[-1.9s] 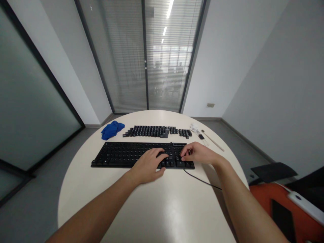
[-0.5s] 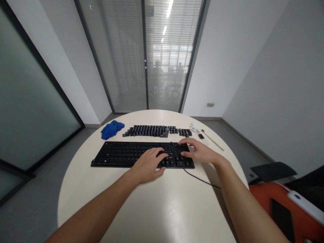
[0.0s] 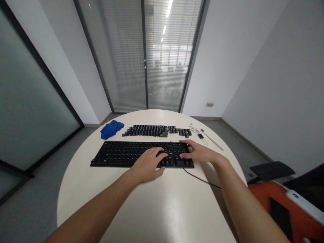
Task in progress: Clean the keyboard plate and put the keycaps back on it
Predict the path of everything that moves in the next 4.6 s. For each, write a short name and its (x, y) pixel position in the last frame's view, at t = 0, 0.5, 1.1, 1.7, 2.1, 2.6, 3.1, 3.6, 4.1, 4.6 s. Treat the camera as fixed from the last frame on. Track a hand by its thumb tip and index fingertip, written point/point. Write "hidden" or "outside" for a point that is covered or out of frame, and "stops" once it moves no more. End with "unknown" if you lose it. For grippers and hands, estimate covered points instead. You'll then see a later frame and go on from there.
small black keycap: (187, 136) (187, 136) (187, 137) (188, 139) (189, 137) (184, 153) (185, 156) (185, 156) hidden hidden
right hand: (180, 156)/(178, 142) (181, 157)/(179, 142) (188, 140)/(186, 134) (188, 142)/(186, 139) (188, 139)/(187, 137) (185, 156)/(184, 155) (186, 159)/(183, 158) (185, 152)/(181, 147) (183, 156)/(181, 141) (184, 157)/(182, 141)

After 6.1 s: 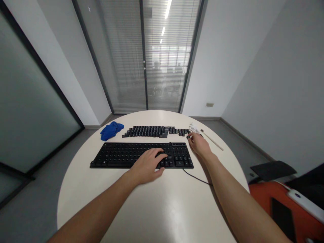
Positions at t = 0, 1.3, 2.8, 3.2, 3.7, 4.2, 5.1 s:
small black keycap: (188, 136) (183, 153) (183, 153) hidden hidden hidden hidden
right hand: (189, 139)/(188, 136) (185, 154)/(184, 154) (182, 153)/(182, 143) (182, 153)/(181, 143) (182, 154)/(179, 143) (185, 139)/(184, 133) (184, 139)/(184, 139)

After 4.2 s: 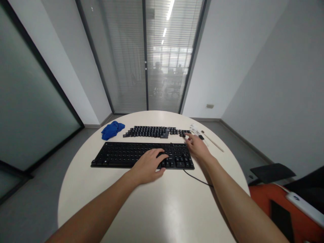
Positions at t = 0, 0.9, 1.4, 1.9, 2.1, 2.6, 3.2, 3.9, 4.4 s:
small black keycap: (184, 136) (186, 141) (181, 152) (180, 154) (180, 153) hidden hidden hidden hidden
right hand: (186, 140)/(185, 134) (185, 140)/(184, 140) (180, 154)/(181, 154) (180, 156)/(181, 154) (181, 151)/(178, 149) (179, 152)/(179, 142) (179, 152)/(178, 142) (183, 139)/(180, 137) (184, 138)/(178, 135)

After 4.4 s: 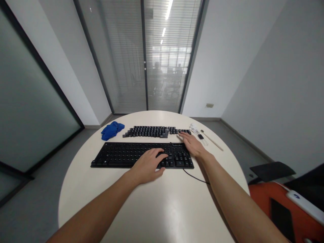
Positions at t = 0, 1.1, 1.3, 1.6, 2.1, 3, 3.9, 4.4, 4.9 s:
small black keycap: (180, 135) (180, 136) (180, 136) (180, 136) (180, 138) (184, 138) (175, 153) stops
right hand: (184, 138)/(178, 135) (179, 139)/(178, 140) (179, 140)/(178, 140) (179, 139)/(177, 139) (182, 137)/(179, 139) (185, 140)/(183, 138) (176, 154)/(173, 155) stops

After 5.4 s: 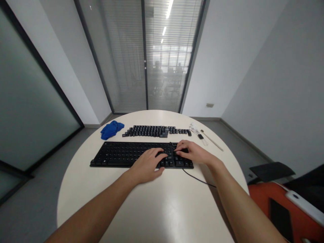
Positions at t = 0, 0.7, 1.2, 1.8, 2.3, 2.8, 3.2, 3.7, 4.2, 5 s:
left hand: (162, 168)/(167, 156) (163, 168)/(168, 156) (163, 168)/(168, 156) (163, 168)/(168, 156) (163, 168)/(169, 154) (174, 173)/(177, 155) (176, 169)/(177, 157) stops
right hand: (176, 153)/(174, 153) (176, 154)/(174, 154) (176, 154)/(175, 154) (177, 150)/(174, 141) stops

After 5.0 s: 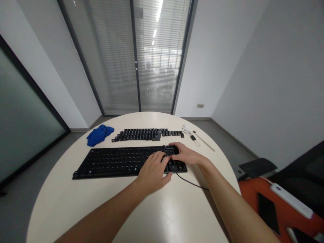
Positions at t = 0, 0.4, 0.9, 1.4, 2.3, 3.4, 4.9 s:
long black keycap: (182, 135) (182, 135) (182, 135) (182, 134) (184, 143) (180, 152) (177, 153)
right hand: (171, 157)/(169, 144) (171, 157)/(169, 144) (170, 157)/(168, 144) (180, 141)/(180, 136) (184, 145)/(182, 141) (174, 155)/(181, 153) (170, 155)/(176, 155)

